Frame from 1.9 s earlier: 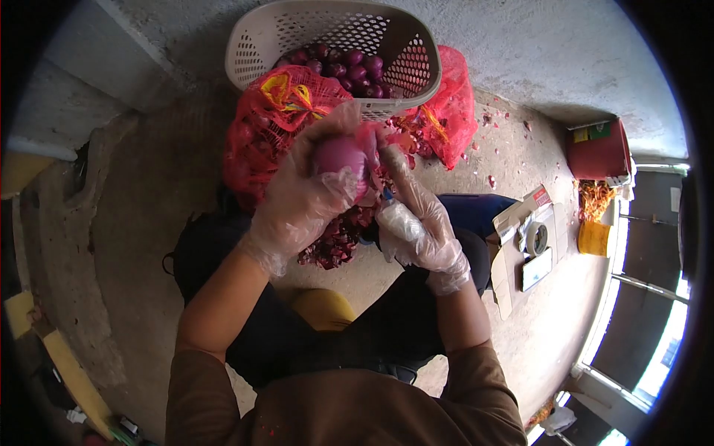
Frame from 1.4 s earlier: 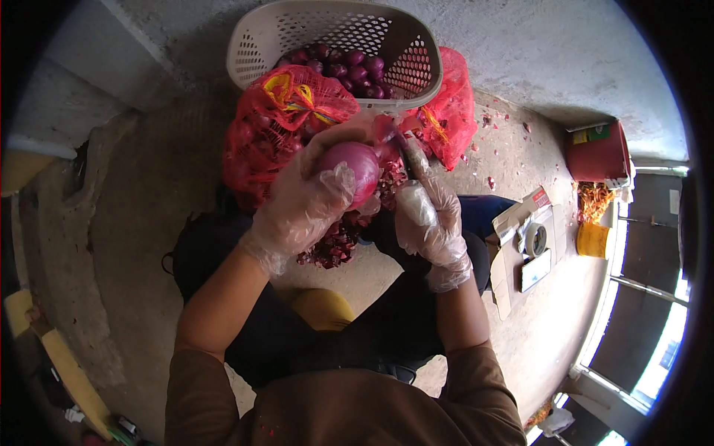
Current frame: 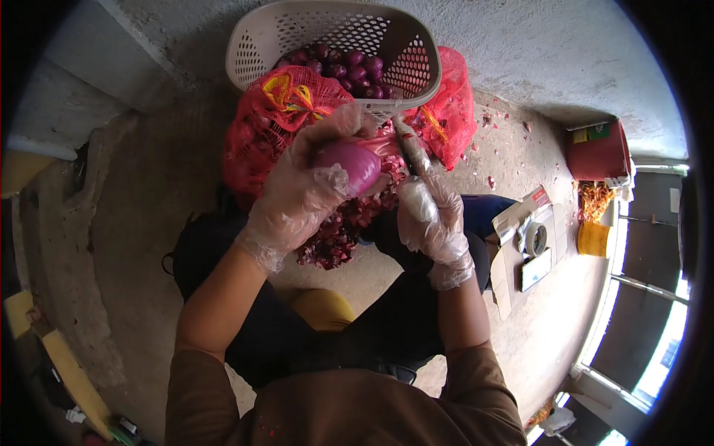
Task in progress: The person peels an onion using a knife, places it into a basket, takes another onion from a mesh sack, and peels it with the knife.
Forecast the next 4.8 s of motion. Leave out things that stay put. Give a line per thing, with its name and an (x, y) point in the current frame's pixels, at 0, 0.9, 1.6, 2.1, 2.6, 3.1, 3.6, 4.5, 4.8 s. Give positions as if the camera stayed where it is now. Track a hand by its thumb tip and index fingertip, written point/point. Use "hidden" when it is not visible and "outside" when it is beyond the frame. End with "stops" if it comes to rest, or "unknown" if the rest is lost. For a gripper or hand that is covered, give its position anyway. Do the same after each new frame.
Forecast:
large red onion: (347, 169) (339, 169) (344, 168) (335, 169) (330, 167) (325, 151) (331, 155) (341, 163) (340, 163)
small blue-handled knife: (411, 169) (397, 182) (420, 166) (388, 191) (403, 180) (424, 181) (379, 196) (384, 194) (381, 189)
left hand: (347, 182)/(355, 115) (361, 204)/(346, 123) (360, 207)/(352, 127) (359, 194)/(338, 111) (345, 185)/(327, 100) (297, 128)/(336, 100) (307, 141)/(329, 111) (359, 191)/(333, 114) (358, 187)/(332, 115)
right hand: (407, 190)/(406, 135) (390, 209)/(378, 162) (408, 180)/(412, 131) (388, 213)/(372, 173) (394, 193)/(383, 153) (412, 200)/(408, 153) (365, 216)/(379, 143) (374, 213)/(379, 147) (373, 211)/(373, 155)

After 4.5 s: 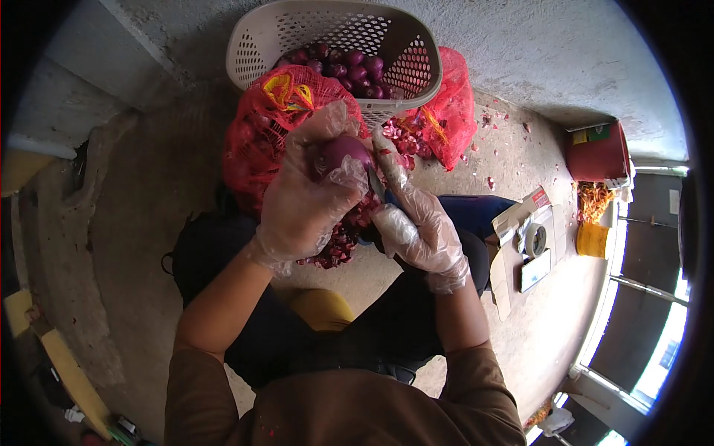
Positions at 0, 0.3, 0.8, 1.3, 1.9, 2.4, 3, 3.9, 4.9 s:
large red onion: (343, 164) (341, 163) (349, 170) (345, 164) (349, 170) (346, 166) (343, 165) (346, 163) (358, 166)
small blue-handled knife: (385, 195) (383, 190) (402, 176) (382, 198) (394, 181) (385, 192) (384, 193) (414, 170) (404, 177)
left hand: (361, 192)/(335, 114) (360, 188)/(333, 116) (344, 186)/(339, 119) (323, 166)/(339, 109) (319, 176)/(339, 108) (346, 180)/(331, 118) (339, 179)/(329, 112) (341, 184)/(337, 106) (355, 191)/(356, 119)
right hand: (375, 214)/(380, 147) (374, 212)/(374, 156) (389, 193)/(389, 146) (370, 216)/(379, 147) (382, 195)/(389, 139) (374, 210)/(380, 147) (377, 209)/(384, 136) (399, 175)/(409, 128) (397, 193)/(392, 145)

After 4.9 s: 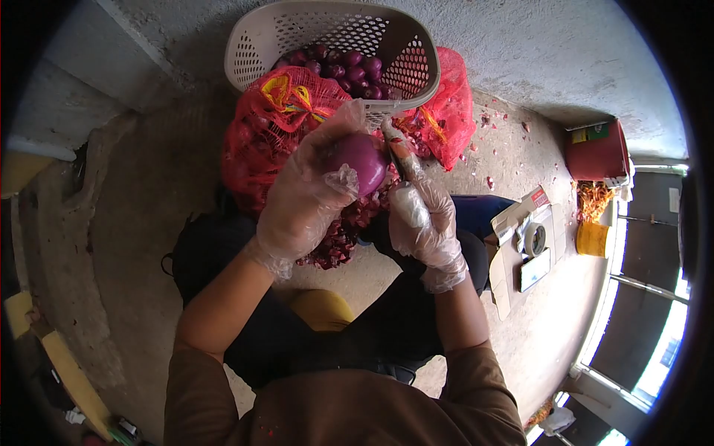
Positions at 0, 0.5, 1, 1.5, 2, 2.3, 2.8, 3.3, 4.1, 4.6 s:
large red onion: (355, 166) (356, 169) (349, 170) (354, 173) (353, 174) (349, 175) (341, 165) (344, 191) (342, 190) (338, 189)
small blue-handled knife: (402, 177) (412, 186) (398, 192) (413, 175) (396, 193) (410, 183) (400, 203) (391, 215) (386, 209) (396, 207)
left hand: (352, 191)/(353, 120) (343, 183)/(361, 120) (366, 198)/(358, 121) (361, 202)/(356, 116) (337, 190)/(358, 124) (322, 174)/(356, 122) (299, 138)/(346, 135) (316, 142)/(363, 156) (320, 142)/(366, 156) (316, 149)/(360, 156)
right hand: (394, 193)/(390, 145) (402, 201)/(405, 137) (394, 210)/(384, 161) (399, 197)/(398, 147) (389, 215)/(385, 159) (404, 199)/(402, 149) (393, 224)/(391, 157) (387, 246)/(377, 179) (378, 227)/(371, 172) (390, 224)/(385, 157)

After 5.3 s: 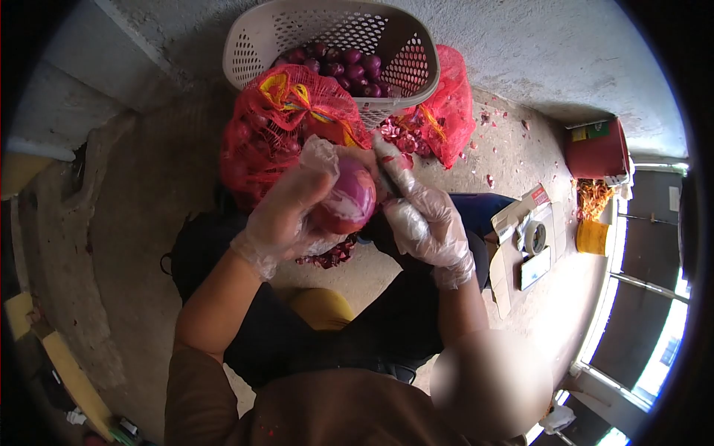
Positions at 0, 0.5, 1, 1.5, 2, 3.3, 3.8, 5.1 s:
large red onion: (345, 195) (342, 174) (344, 178) (349, 183) (356, 185) (356, 184) (357, 186) (352, 191)
small blue-handled knife: (395, 193) (391, 201) (391, 199) (394, 192) (392, 199) (393, 199) (394, 194) (391, 211)
left hand: (324, 168)/(365, 157) (367, 197)/(357, 129) (368, 206)/(356, 130) (383, 224)/(362, 137) (377, 213)/(362, 141) (385, 214)/(363, 144) (378, 207)/(363, 137) (342, 175)/(371, 144)
right hand: (386, 210)/(380, 155) (386, 222)/(384, 152) (384, 218)/(381, 152) (388, 208)/(381, 155) (383, 213)/(386, 144) (381, 217)/(386, 147) (384, 214)/(380, 160) (382, 232)/(380, 165)

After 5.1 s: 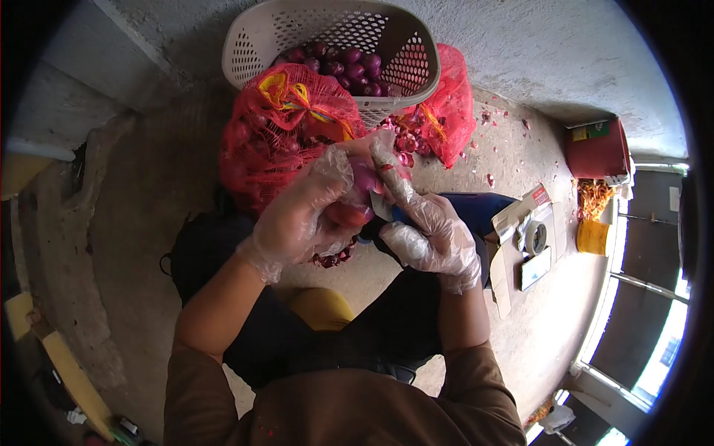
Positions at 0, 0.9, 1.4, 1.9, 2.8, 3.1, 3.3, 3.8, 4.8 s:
large red onion: (351, 192) (351, 191) (348, 192) (347, 165) (348, 182) (347, 193) (344, 193) (356, 192) (351, 189)
small blue-handled knife: (390, 212) (389, 205) (409, 192) (401, 197) (389, 204) (387, 215) (384, 214) (397, 199) (396, 198)
left hand: (342, 175)/(371, 144) (335, 176)/(364, 143) (330, 173)/(366, 153) (320, 154)/(348, 121) (323, 140)/(377, 150) (324, 146)/(369, 182) (329, 140)/(361, 162) (360, 187)/(376, 177) (352, 210)/(363, 167)
right hand: (382, 233)/(380, 165) (384, 226)/(374, 172) (395, 217)/(392, 151) (391, 218)/(393, 143) (380, 228)/(382, 161) (381, 237)/(375, 175) (379, 238)/(366, 182) (393, 217)/(382, 167) (391, 220)/(379, 172)

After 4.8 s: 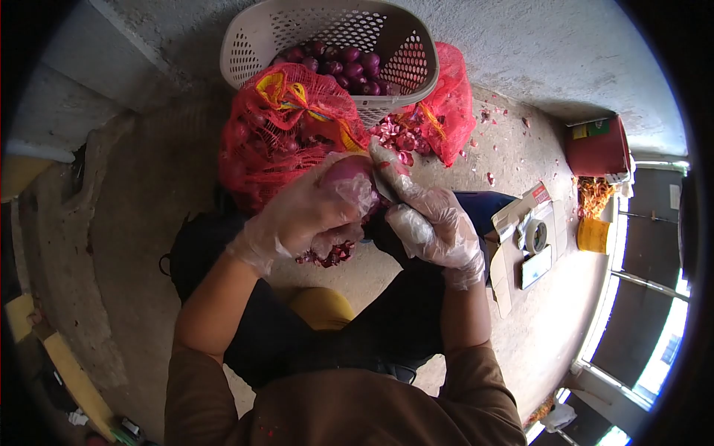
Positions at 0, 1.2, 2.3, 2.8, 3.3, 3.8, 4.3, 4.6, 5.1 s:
large red onion: (349, 188) (345, 175) (346, 173) (345, 175) (344, 174) (336, 158) (338, 169) stops
small blue-handled knife: (394, 197) (415, 185) (415, 175) (392, 194) (393, 185) (403, 176) (388, 197) (380, 207) (380, 204)
left hand: (350, 210)/(361, 166) (372, 207)/(362, 126) (376, 208)/(350, 130) (374, 199)/(367, 135) (370, 201)/(348, 137) (357, 186)/(323, 106) (333, 162)/(345, 118) (330, 147)/(347, 117) (338, 151)/(349, 124)
right hand: (389, 219)/(377, 171) (412, 200)/(417, 134) (406, 198)/(400, 153) (383, 216)/(379, 156) (382, 201)/(384, 147) (399, 193)/(400, 144) (379, 215)/(395, 156) (377, 227)/(388, 164) (376, 218)/(383, 163)

